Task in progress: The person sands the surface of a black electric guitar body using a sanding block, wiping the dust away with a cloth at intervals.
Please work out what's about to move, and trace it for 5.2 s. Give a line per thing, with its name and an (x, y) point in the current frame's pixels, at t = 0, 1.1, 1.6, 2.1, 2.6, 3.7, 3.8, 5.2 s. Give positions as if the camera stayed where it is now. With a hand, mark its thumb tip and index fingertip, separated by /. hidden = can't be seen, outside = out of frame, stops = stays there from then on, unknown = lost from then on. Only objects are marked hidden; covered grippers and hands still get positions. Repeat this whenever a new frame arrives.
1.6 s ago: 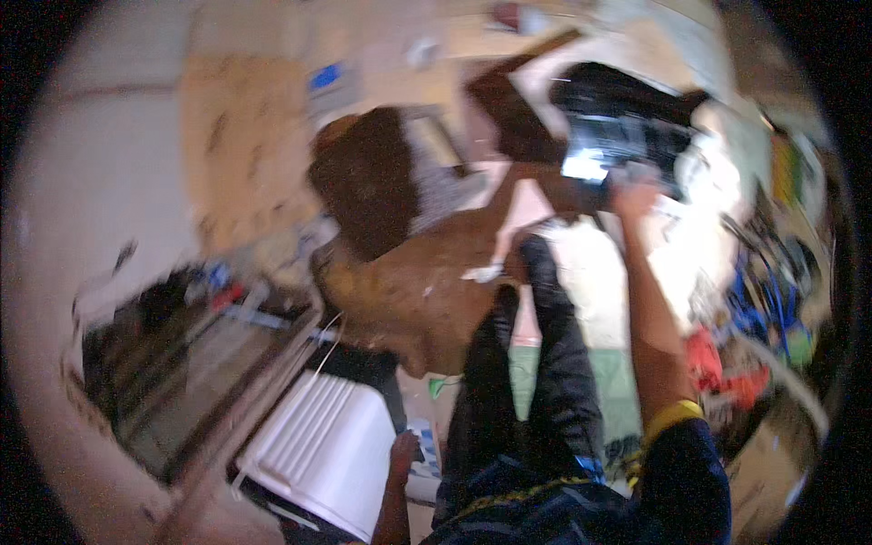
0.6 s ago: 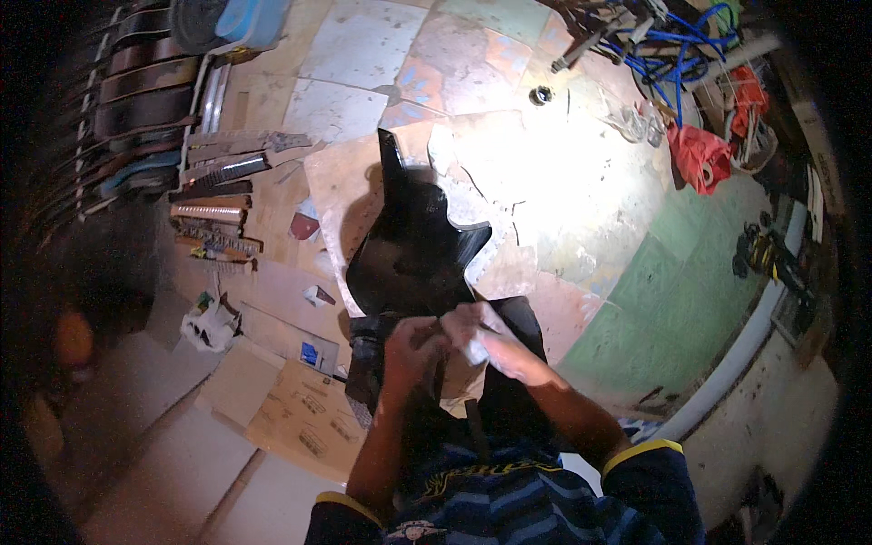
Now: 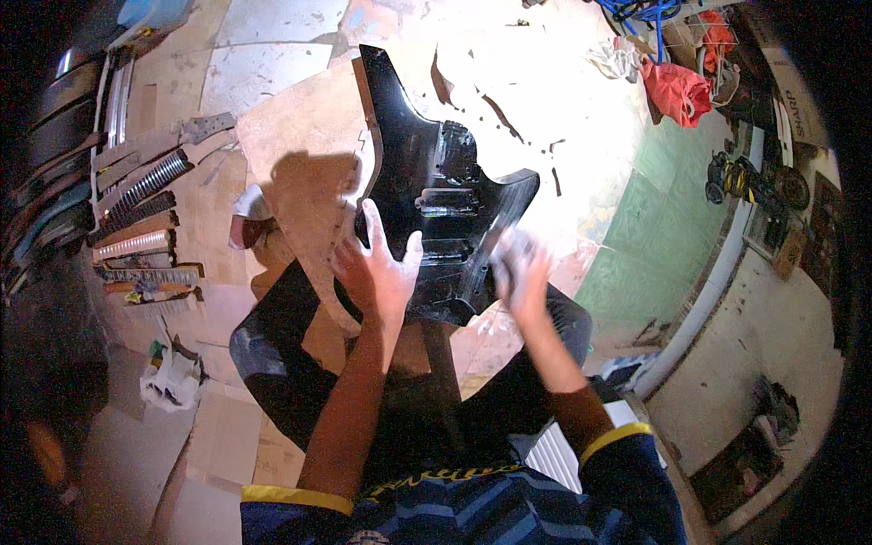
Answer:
sanding block wrapped in grey-white sandpaper: (510, 253) (470, 245) (513, 196) (523, 175) (496, 229) (490, 231) (487, 244) (502, 170)
left hand: (413, 235)/(366, 199) (403, 219)/(350, 181) (427, 217)/(374, 174) (428, 224)/(379, 174) (415, 228)/(371, 175) stops
right hand: (498, 256)/(503, 232) (465, 251)/(467, 224) (507, 206)/(513, 181) (513, 192)/(523, 168) (483, 235)/(492, 211) (484, 227)/(490, 203) (483, 242)/(488, 219) (491, 198)/(504, 167)

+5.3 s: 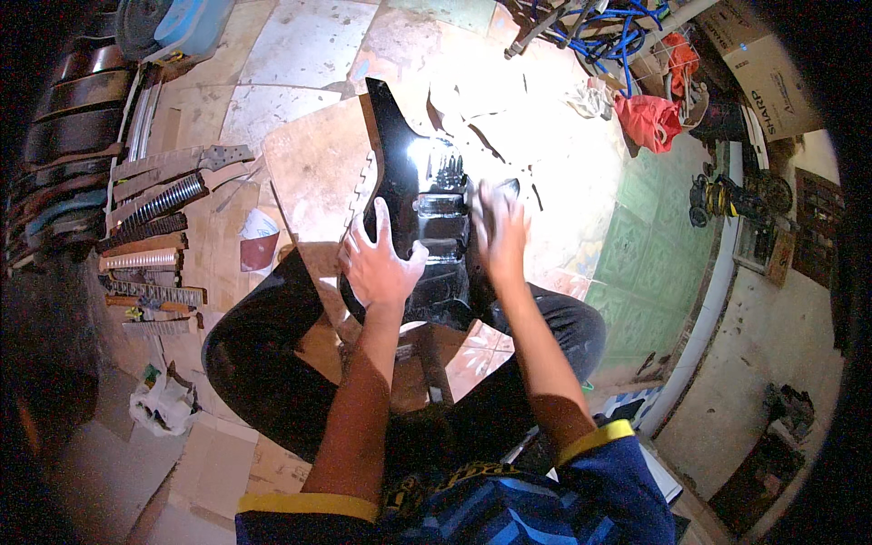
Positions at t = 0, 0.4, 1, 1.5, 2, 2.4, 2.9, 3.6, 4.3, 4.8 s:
sanding block wrapped in grey-white sandpaper: (486, 200) (485, 198) (480, 260) (484, 199) (476, 174) (482, 173) (479, 239) (479, 177) (479, 206) (480, 182)
right hand: (475, 227)/(483, 199) (475, 227)/(483, 199) (471, 264)/(477, 236) (474, 218)/(480, 187) (465, 199)/(470, 173) (471, 200)/(474, 174) (475, 246)/(473, 223) (468, 204)/(477, 179) (469, 222)/(476, 198) (471, 206)/(481, 181)

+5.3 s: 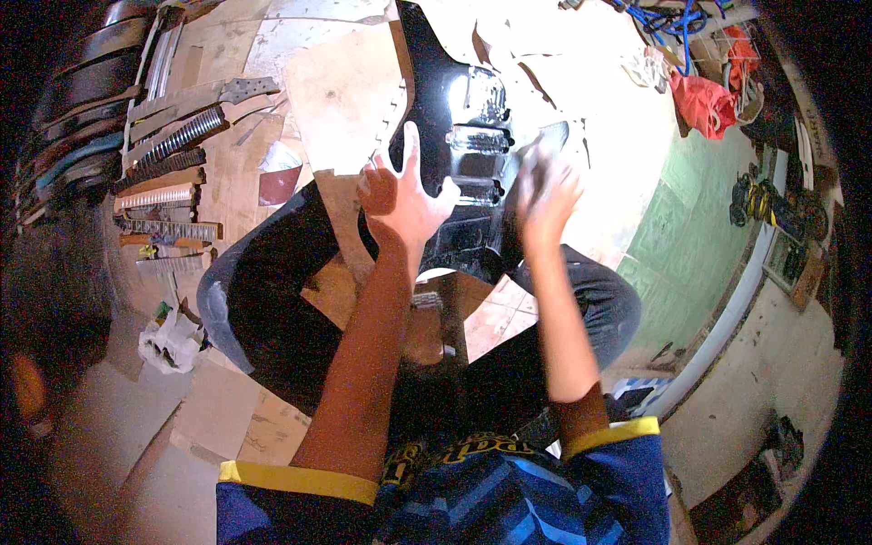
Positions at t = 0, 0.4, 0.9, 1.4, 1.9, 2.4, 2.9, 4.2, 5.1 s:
sanding block wrapped in grey-white sandpaper: (540, 165) (545, 156) (523, 181) (558, 145) (572, 118) (555, 156) (514, 169) (528, 156) (532, 127)
right hand: (521, 169)/(538, 151) (526, 165)/(544, 146) (516, 185)/(533, 163) (543, 151)/(565, 133) (559, 130)/(578, 121) (537, 156)/(560, 140) (515, 173)/(532, 152) (512, 168)/(528, 146) (515, 143)/(530, 123)

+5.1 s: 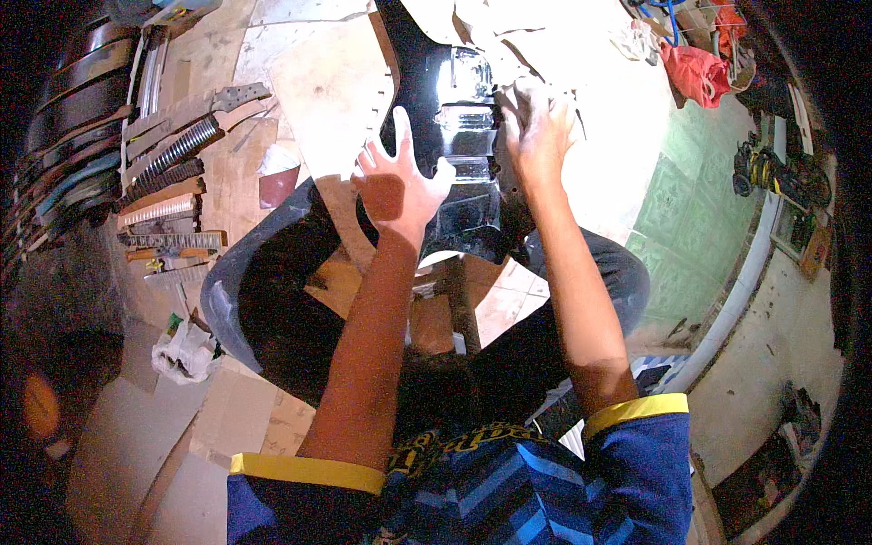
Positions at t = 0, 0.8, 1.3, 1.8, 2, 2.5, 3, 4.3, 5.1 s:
sanding block wrapped in grey-white sandpaper: (525, 104) (507, 244) (647, 177) (659, 180) (660, 179) (662, 174) (678, 207) (649, 209) (525, 249)
left hand: (439, 164)/(396, 109) (436, 155)/(395, 102) (484, 165)/(479, 106) (504, 185)/(515, 132) (480, 98)/(458, 55) (476, 199)/(473, 143) (463, 185)/(458, 131) (506, 175)/(499, 127) (508, 244)/(499, 232)
right hand: (509, 121)/(522, 100) (494, 247)/(506, 224) (650, 184)/(648, 156) (656, 184)/(669, 165) (660, 181)/(669, 161) (660, 181)/(671, 158) (711, 205)/(694, 160) (684, 206)/(665, 162) (566, 238)/(528, 220)

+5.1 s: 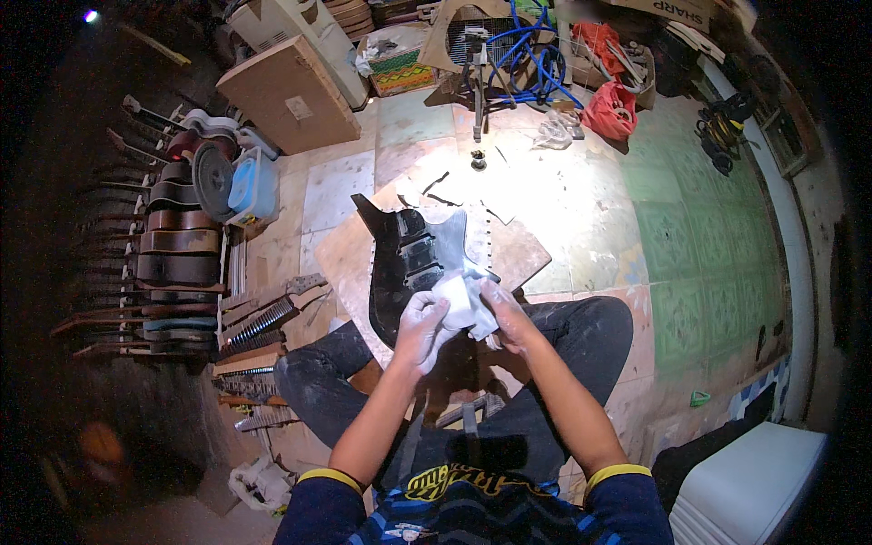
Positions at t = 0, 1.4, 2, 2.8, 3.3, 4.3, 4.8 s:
sanding block wrapped in grey-white sandpaper: (465, 301) (467, 304) (472, 306) (483, 332) (479, 268) (466, 264) (464, 275)
left hand: (445, 298)/(443, 298) (447, 304)/(436, 296) (453, 309)/(446, 299) (467, 343)/(462, 301) (421, 276)/(396, 261) (441, 265)/(442, 258) (443, 269)/(443, 260)
right hand: (482, 279)/(464, 286) (467, 292)/(453, 290) (467, 297)/(456, 304) (484, 321)/(467, 311) (472, 277)/(477, 252) (457, 260)/(463, 250) (465, 258)/(465, 258)

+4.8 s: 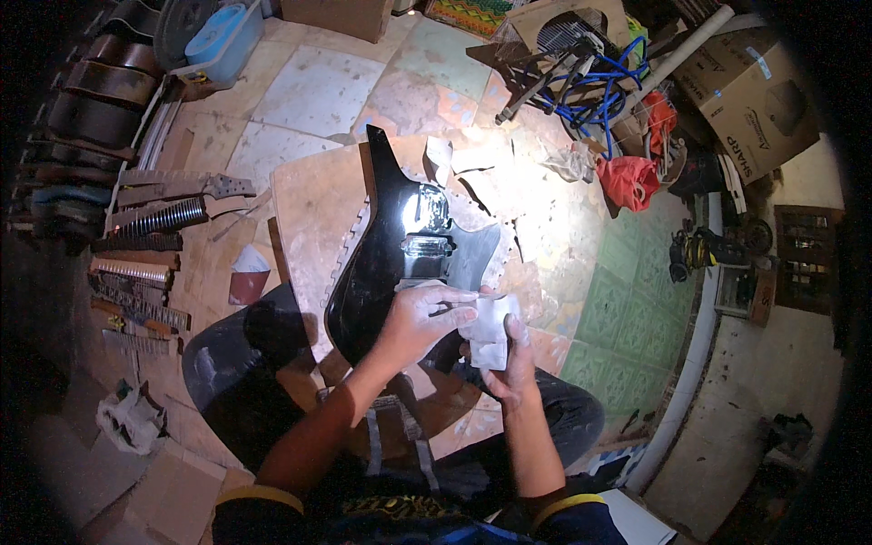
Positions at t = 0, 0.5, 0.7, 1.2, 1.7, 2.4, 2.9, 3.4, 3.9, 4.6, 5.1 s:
sanding block wrapped in grey-white sandpaper: (490, 328) (498, 330) (501, 330) (480, 357) (445, 290) (478, 266) (472, 275) (448, 290) (442, 291) (452, 283) (464, 259)
left hand: (472, 314)/(471, 296) (474, 314)/(474, 298) (476, 313)/(475, 298) (454, 342)/(447, 279) (410, 257)/(368, 212) (407, 258)/(370, 213) (406, 255)/(367, 211) (407, 256)/(368, 212) (409, 257)/(372, 216) (404, 257)/(366, 216) (414, 265)/(413, 226)
right hand: (510, 320)/(482, 292) (518, 333)/(485, 290) (518, 334)/(490, 291) (499, 349)/(474, 309) (453, 286)/(460, 269) (471, 280)/(482, 256) (458, 287)/(466, 268) (451, 279)/(465, 277) (454, 280)/(466, 264) (454, 281)/(468, 266) (457, 277)/(465, 250)

